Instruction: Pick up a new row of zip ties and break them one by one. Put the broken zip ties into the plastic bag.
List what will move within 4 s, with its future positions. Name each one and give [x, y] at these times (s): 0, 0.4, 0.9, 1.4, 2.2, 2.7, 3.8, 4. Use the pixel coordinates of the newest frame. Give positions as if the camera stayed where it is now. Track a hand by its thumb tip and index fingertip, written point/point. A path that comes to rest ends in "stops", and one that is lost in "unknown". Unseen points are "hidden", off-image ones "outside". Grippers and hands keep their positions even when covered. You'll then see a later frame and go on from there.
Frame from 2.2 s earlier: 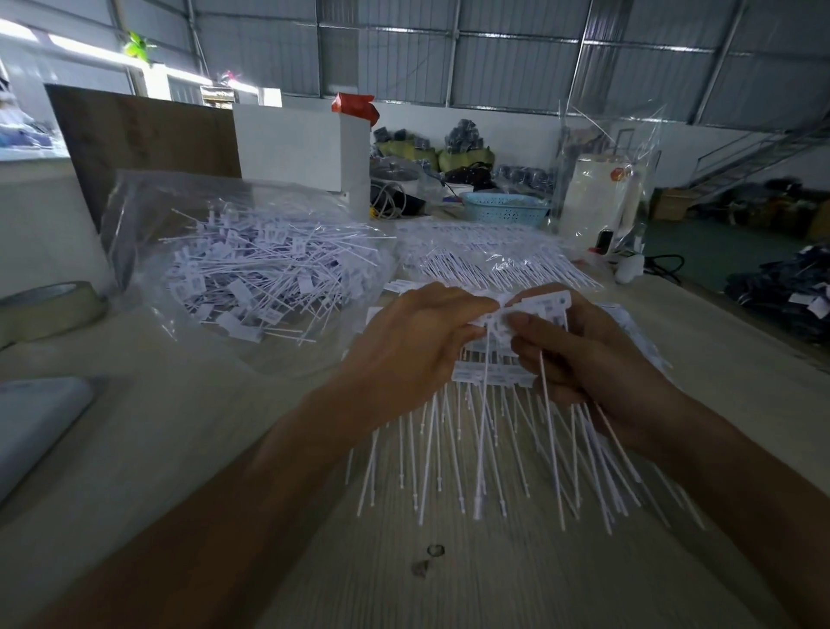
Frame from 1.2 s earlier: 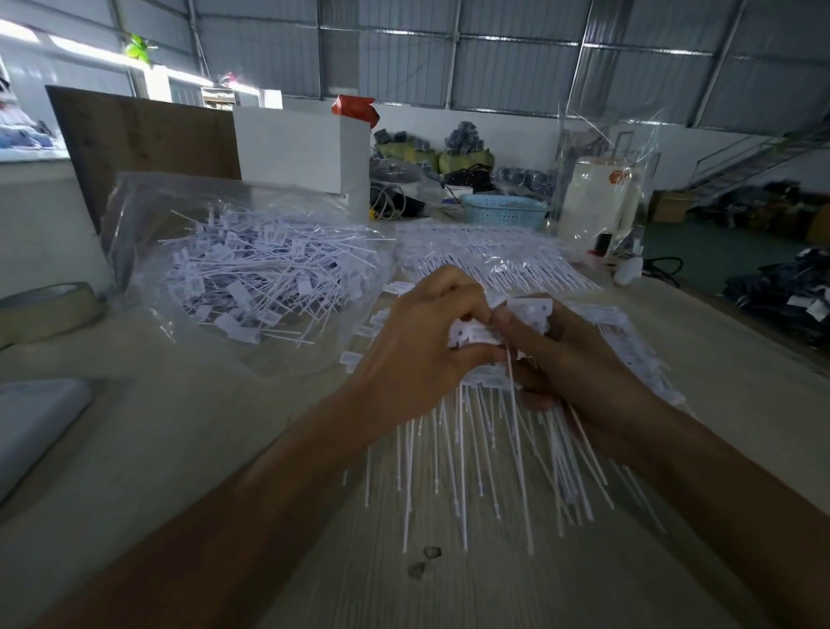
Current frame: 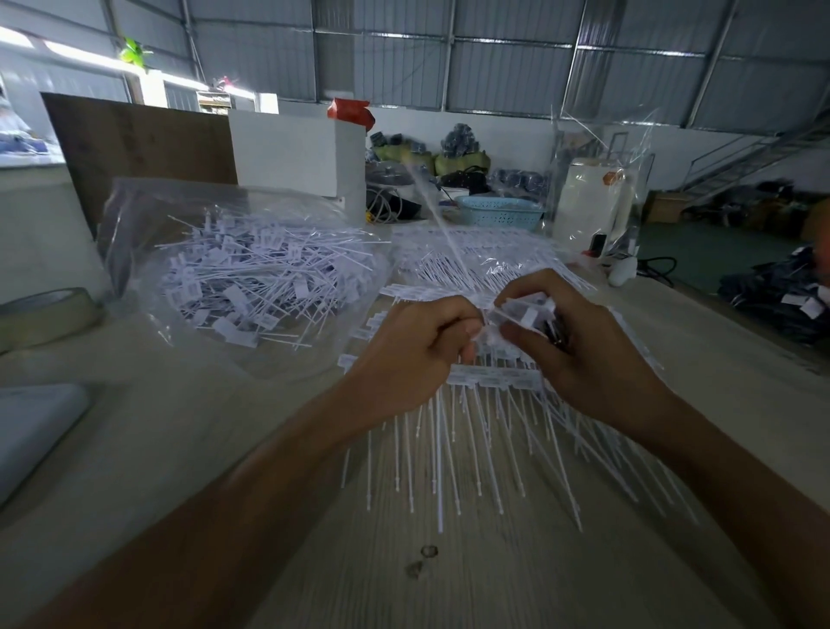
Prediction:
row of white zip ties: [503, 322] [507, 326] [518, 305] [531, 293] [617, 247] [540, 284] [305, 102] [194, 244]
clear plastic bag of zip ties: [253, 272] [253, 272] [253, 272] [253, 272] [253, 272] [253, 272] [253, 272] [223, 271]
left hand: [468, 321]/[473, 347] [494, 341]/[493, 321] [474, 312]/[494, 284] [474, 300]/[489, 268] [532, 344]/[509, 323] [479, 294]/[494, 264] [156, 241]/[61, 220] [111, 243]/[120, 258]
right hand: [501, 324]/[501, 308] [516, 319]/[513, 322] [513, 308]/[502, 308] [518, 295]/[515, 293] [591, 245]/[582, 245] [517, 277]/[505, 285] [285, 115]/[280, 73] [223, 248]/[188, 223]

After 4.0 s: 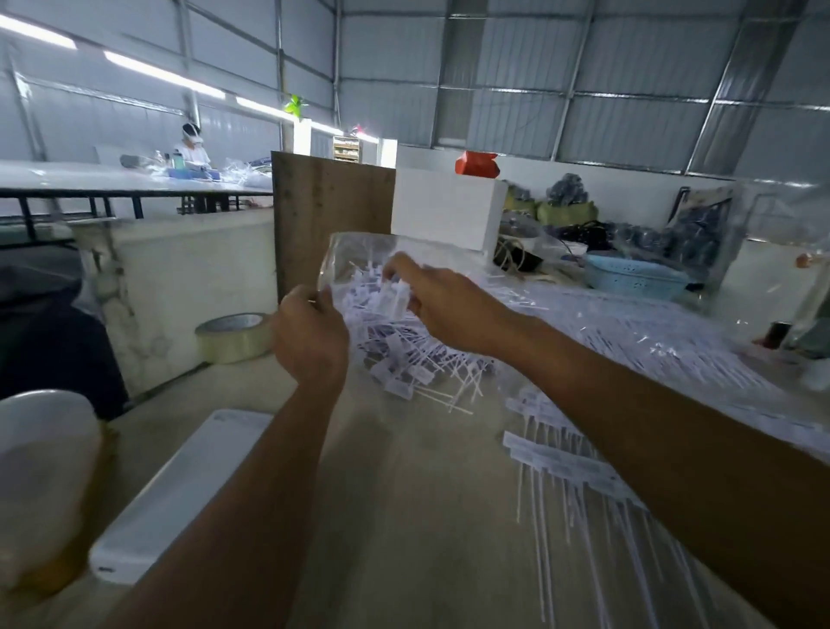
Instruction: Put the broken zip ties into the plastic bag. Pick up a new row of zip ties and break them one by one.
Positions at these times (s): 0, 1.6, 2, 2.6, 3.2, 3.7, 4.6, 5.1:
clear plastic bag of zip ties: [402, 324] [417, 320] [416, 307] [410, 318] [432, 302] [450, 296] [465, 325] [465, 325]
row of white zip ties: [584, 473] [584, 473] [584, 473] [584, 473] [584, 473] [584, 473] [598, 476] [621, 416]
left hand: [318, 288]/[318, 300] [404, 244]/[403, 241] [453, 159]/[439, 181] [443, 231]/[467, 205] [485, 355]/[484, 332] [484, 343]/[492, 316] [625, 485]/[601, 464] [641, 452]/[635, 436]

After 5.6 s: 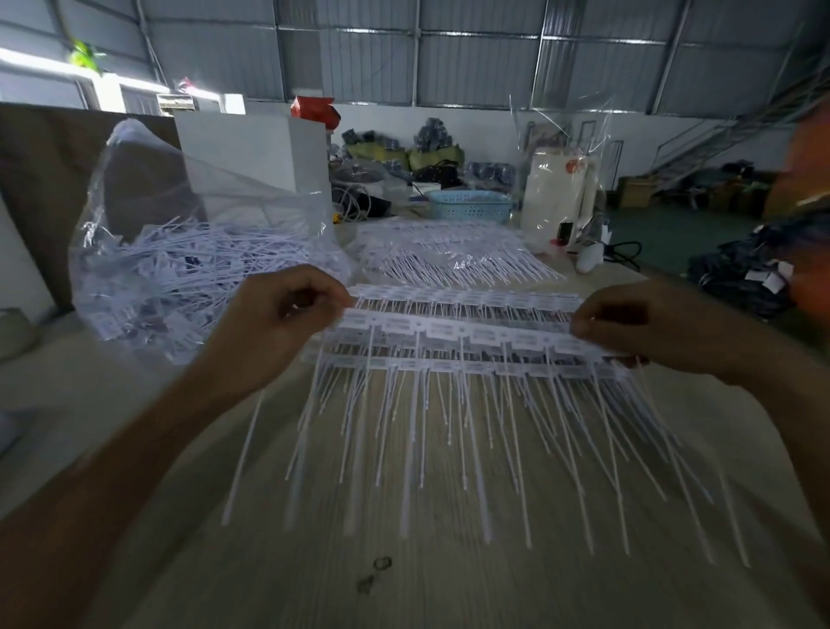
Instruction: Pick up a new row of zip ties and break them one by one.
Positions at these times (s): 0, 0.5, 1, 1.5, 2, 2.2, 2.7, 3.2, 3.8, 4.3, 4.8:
row of white zip ties: [456, 333] [433, 391] [421, 340] [376, 364] [355, 381] [350, 380] [350, 374] [354, 363] [357, 381] [359, 374] [353, 370]
left hand: [335, 307]/[352, 307] [386, 362]/[390, 361] [446, 340]/[451, 339] [463, 347]/[468, 322] [463, 342]/[462, 361] [469, 345]/[476, 335] [470, 340]/[478, 306] [447, 335]/[460, 296] [443, 336]/[456, 328] [461, 340]/[473, 319] [459, 350]/[474, 324]
right hand: [579, 324]/[571, 339] [500, 390]/[481, 381] [505, 356]/[497, 362] [490, 329]/[487, 333] [498, 325]/[488, 324] [531, 291]/[535, 284] [481, 299]/[469, 370] [484, 305]/[493, 348] [477, 320]/[492, 360] [493, 314]/[503, 345] [590, 253]/[571, 284]

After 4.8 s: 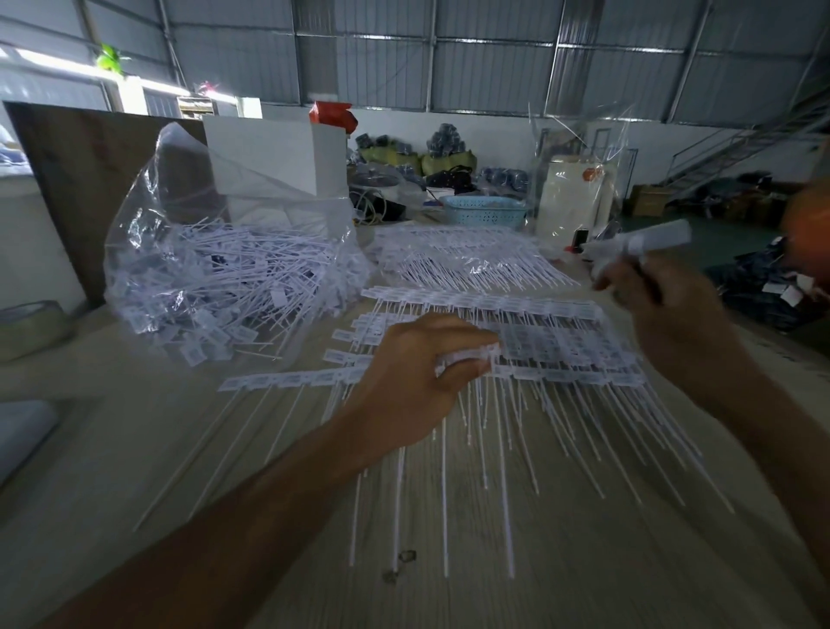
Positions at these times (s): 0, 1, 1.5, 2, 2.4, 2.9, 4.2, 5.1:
row of white zip ties: [376, 371] [390, 361] [393, 372] [395, 367] [395, 362] [409, 362] [434, 350] [452, 347]
left hand: [483, 354]/[498, 329] [464, 337]/[469, 318] [445, 335]/[467, 342] [483, 345]/[490, 324] [479, 341]/[482, 321] [461, 341]/[471, 324] [481, 344]/[479, 330] [455, 326]/[463, 344]
right hand: [614, 262]/[595, 292] [505, 317]/[501, 356] [509, 318]/[513, 350] [606, 266]/[590, 296] [484, 327]/[479, 377] [505, 315]/[499, 359] [489, 335]/[498, 375] [503, 323]/[486, 341]

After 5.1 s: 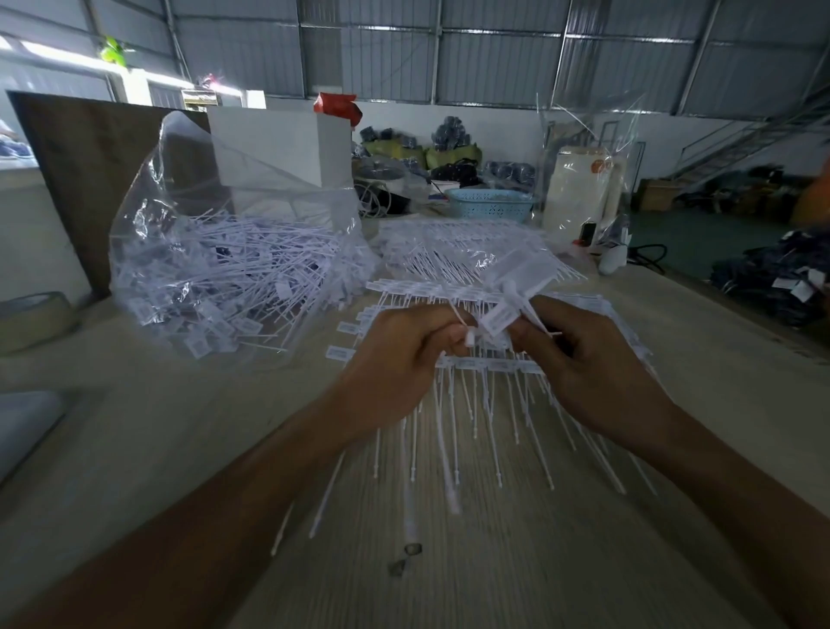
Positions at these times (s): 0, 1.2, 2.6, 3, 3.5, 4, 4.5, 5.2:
row of white zip ties: [460, 340] [457, 313] [458, 330] [463, 337] [471, 324] [480, 331] [493, 324] [485, 324]
left hand: [464, 319]/[471, 337] [460, 331]/[476, 278] [491, 351]/[481, 299] [494, 348]/[483, 325] [471, 339]/[481, 297] [462, 323]/[473, 325] [457, 339]/[480, 324] [458, 328]/[484, 294]
right hand: [514, 316]/[495, 334] [511, 305]/[522, 344] [540, 299]/[532, 349] [488, 327]/[520, 361] [516, 301]/[540, 341] [504, 323]/[501, 337] [509, 328]/[502, 367] [521, 317]/[511, 344]

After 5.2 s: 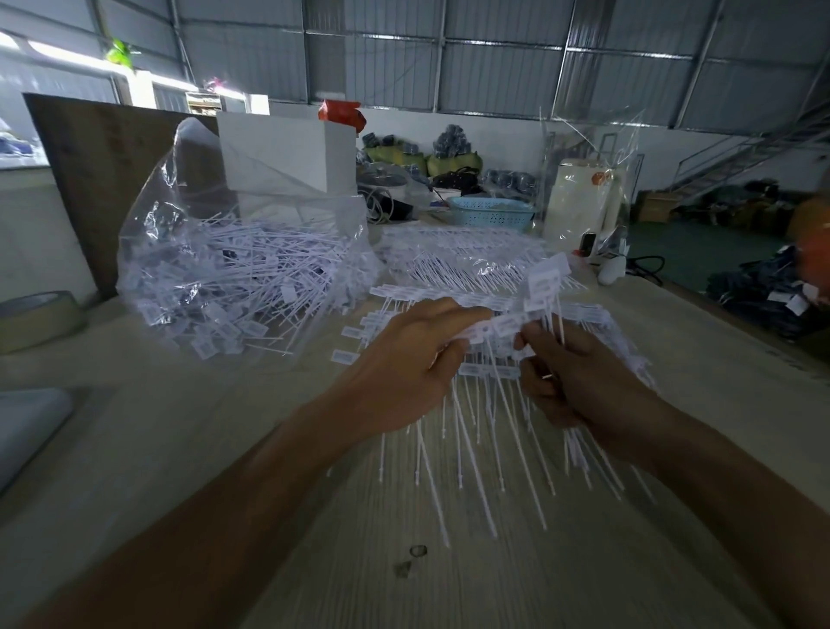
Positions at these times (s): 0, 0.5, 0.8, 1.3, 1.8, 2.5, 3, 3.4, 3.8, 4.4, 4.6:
row of white zip ties: [490, 331] [486, 334] [490, 333] [492, 340] [484, 347] [474, 338] [489, 326] [496, 341] [493, 323] [496, 323] [501, 318]
left hand: [464, 335]/[490, 302] [491, 347]/[492, 315] [478, 350]/[489, 314] [471, 336]/[474, 353] [499, 361]/[503, 336] [468, 341]/[493, 308] [467, 339]/[487, 306] [473, 348]/[466, 375] [464, 319]/[482, 358] [472, 342]/[487, 314] [472, 341]/[479, 311]
right hand: [525, 325]/[515, 351] [510, 328]/[509, 367] [528, 308]/[542, 345] [514, 327]/[523, 358] [538, 306]/[537, 354] [515, 323]/[517, 339] [516, 326]/[515, 359] [516, 329]/[523, 368] [522, 316]/[533, 365] [505, 326]/[507, 352] [492, 337]/[488, 328]

